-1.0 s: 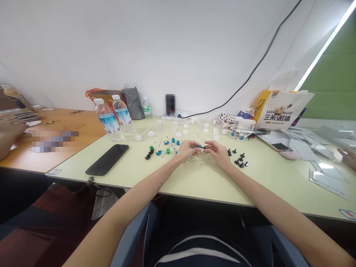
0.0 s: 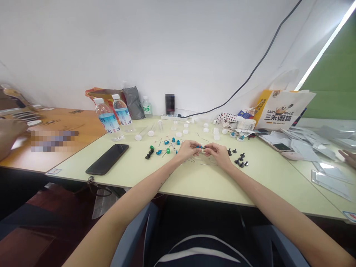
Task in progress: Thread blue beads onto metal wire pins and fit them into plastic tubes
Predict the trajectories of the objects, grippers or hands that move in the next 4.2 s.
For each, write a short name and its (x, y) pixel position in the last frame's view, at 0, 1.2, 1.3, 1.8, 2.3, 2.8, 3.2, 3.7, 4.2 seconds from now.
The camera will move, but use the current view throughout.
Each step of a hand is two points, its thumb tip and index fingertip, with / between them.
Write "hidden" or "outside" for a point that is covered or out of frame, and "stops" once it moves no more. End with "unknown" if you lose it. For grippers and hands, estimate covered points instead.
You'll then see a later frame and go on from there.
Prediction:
right hand: (206, 150)/(205, 149) (187, 177)/(176, 175) (186, 178)/(175, 176) (179, 182)/(169, 179) (172, 187)/(163, 184) (173, 185)/(164, 183) (172, 185)/(160, 184) (174, 181)/(162, 180) (198, 158)/(192, 155)

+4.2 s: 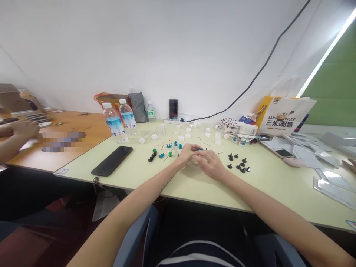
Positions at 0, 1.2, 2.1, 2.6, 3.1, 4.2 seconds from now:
right hand: (200, 162)/(193, 158) (206, 154)/(205, 151) (206, 153)/(204, 152) (206, 155)/(204, 149) (206, 154)/(206, 152) (206, 154)/(205, 153)

